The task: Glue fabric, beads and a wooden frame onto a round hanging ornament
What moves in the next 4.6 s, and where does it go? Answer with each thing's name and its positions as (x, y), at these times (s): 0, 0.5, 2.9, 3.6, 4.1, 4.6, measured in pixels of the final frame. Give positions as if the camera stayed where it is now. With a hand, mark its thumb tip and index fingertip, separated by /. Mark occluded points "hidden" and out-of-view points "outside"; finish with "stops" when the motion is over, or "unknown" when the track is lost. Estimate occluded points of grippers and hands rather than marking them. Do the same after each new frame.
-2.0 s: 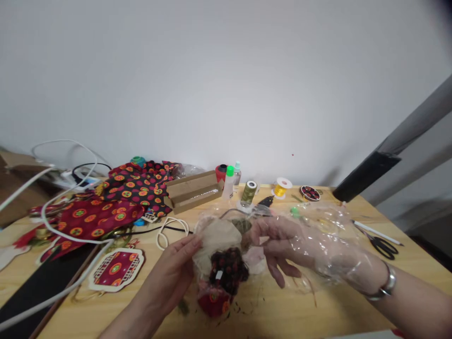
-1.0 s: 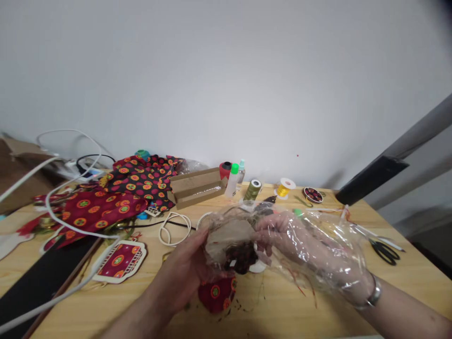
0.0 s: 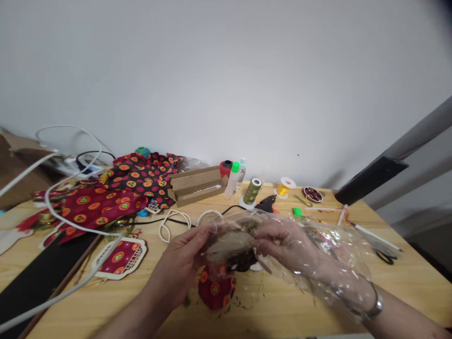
clear plastic bag of dark beads: (275, 250) (268, 256) (259, 282) (246, 285) (250, 279) (258, 275)
stack of pale wooden plaques with green tassels: (231, 244) (226, 242) (227, 251) (223, 249) (229, 232) (230, 236)
left hand: (215, 228)/(227, 225) (209, 224)/(219, 224) (205, 236)/(203, 246) (195, 229)/(196, 236) (235, 285)/(216, 237) (227, 258)/(220, 245)
right hand: (254, 240)/(255, 253) (250, 239)/(247, 217) (237, 248)/(225, 239) (238, 241)/(223, 231) (246, 268)/(243, 237) (239, 241)/(231, 222)

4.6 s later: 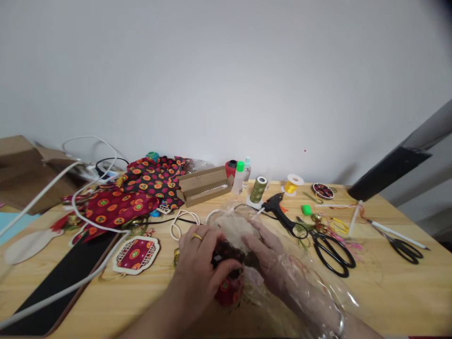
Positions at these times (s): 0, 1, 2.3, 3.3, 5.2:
clear plastic bag of dark beads: (265, 271) (273, 266) (270, 288) (247, 244) (147, 153)
stack of pale wooden plaques with green tassels: (237, 233) (240, 229) (256, 266) (315, 246) (227, 210)
left hand: (234, 255)/(227, 242) (216, 253)/(215, 249) (235, 235)/(240, 239) (187, 211)/(200, 220) (138, 179)/(142, 170)
right hand: (246, 238)/(237, 220) (254, 218)/(245, 208) (266, 260)/(254, 242) (331, 240)/(319, 224) (238, 204)/(236, 195)

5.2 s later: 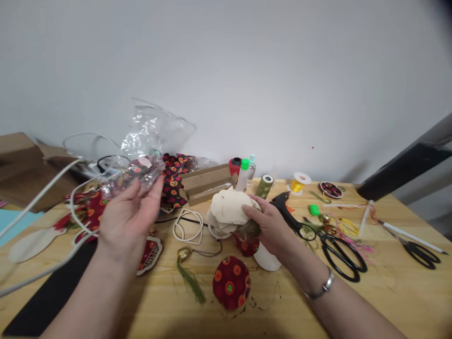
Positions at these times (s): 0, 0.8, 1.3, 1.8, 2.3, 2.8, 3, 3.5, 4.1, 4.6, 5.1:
clear plastic bag of dark beads: (147, 151) (153, 186) stops
stack of pale wooden plaques with green tassels: (233, 212) (198, 217) (212, 219) (208, 209) stops
round wooden ring frame with cord, bell and tassel: (219, 230) (219, 230) (219, 230) (220, 227) (221, 222) (245, 210) (246, 213) (250, 224) (246, 263) (207, 270) (201, 303)
left hand: (138, 178)/(142, 168) (199, 212)/(201, 211) (207, 231)/(212, 208) (210, 216)/(204, 198) (208, 219)/(206, 193) (212, 217)/(211, 195) (215, 209)/(219, 195) (238, 255)/(237, 225) (205, 261)/(244, 263) (190, 244)/(192, 267) (208, 266)/(202, 289)
right hand: (244, 205)/(240, 195) (205, 202)/(208, 196) (240, 197)/(233, 195) (228, 222)/(231, 227) (236, 222)/(232, 228) (262, 197)/(261, 201) (260, 199)/(259, 200) (264, 222)/(262, 218) (254, 245)/(257, 244) (266, 293)/(248, 285) (273, 325)/(254, 324)

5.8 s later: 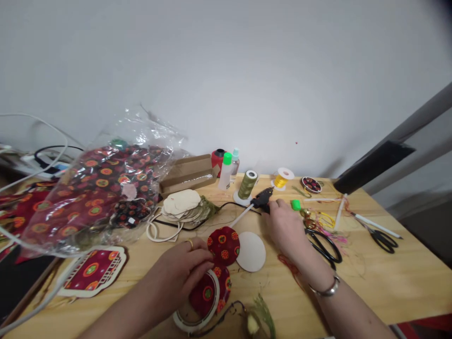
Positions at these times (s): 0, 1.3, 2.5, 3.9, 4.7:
round wooden ring frame with cord, bell and tassel: (196, 300) (195, 270) stops
red patterned fabric circle: (223, 246) (223, 246) (223, 246) (210, 280) (223, 279)
left hand: (209, 260)/(218, 262) (179, 221)/(173, 225) (170, 213)/(166, 216) (219, 274)/(223, 263) (224, 281)/(233, 280)
right hand: (267, 213)/(268, 210) (238, 251)/(233, 253) (248, 240)/(243, 243) (232, 281)/(229, 256) (231, 250)/(231, 263)

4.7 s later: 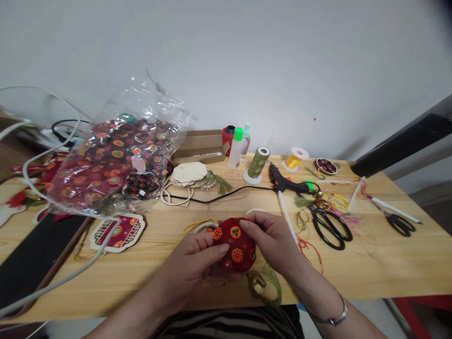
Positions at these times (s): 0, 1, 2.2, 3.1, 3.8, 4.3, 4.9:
red patterned fabric circle: (233, 245) (230, 245) (229, 243) (228, 239) (227, 244) (223, 235) (221, 229)
left hand: (235, 246)/(243, 247) (237, 246)/(245, 256) (235, 242)/(245, 250) (229, 240)/(237, 232) (235, 245)/(243, 247) (226, 235)/(234, 229) (224, 227)/(230, 221)
right hand: (241, 221)/(241, 233) (238, 239)/(233, 242) (238, 235)/(232, 241) (254, 223)/(245, 232) (236, 234)/(231, 242) (272, 230)/(278, 253) (361, 219)/(352, 216)

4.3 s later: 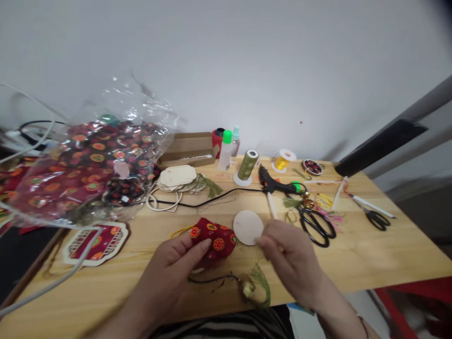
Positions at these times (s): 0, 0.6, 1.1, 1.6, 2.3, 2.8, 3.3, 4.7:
large black-handled scissors: (314, 223) (314, 223) (327, 223) (365, 257) (242, 252) (242, 252) (243, 253) (244, 249)
left hand: (214, 240)/(223, 233) (212, 232)/(218, 225) (208, 234)/(217, 231) (211, 234)/(218, 231) (214, 238)/(220, 232) (217, 240)/(222, 236) (218, 241)/(222, 237) (215, 239)/(220, 234)
right hand: (260, 233)/(266, 256) (343, 217)/(336, 215) (343, 228)/(326, 223) (347, 243)/(341, 217) (233, 260)/(242, 243) (231, 263)/(243, 245) (236, 261)/(242, 245) (242, 255)/(246, 244)

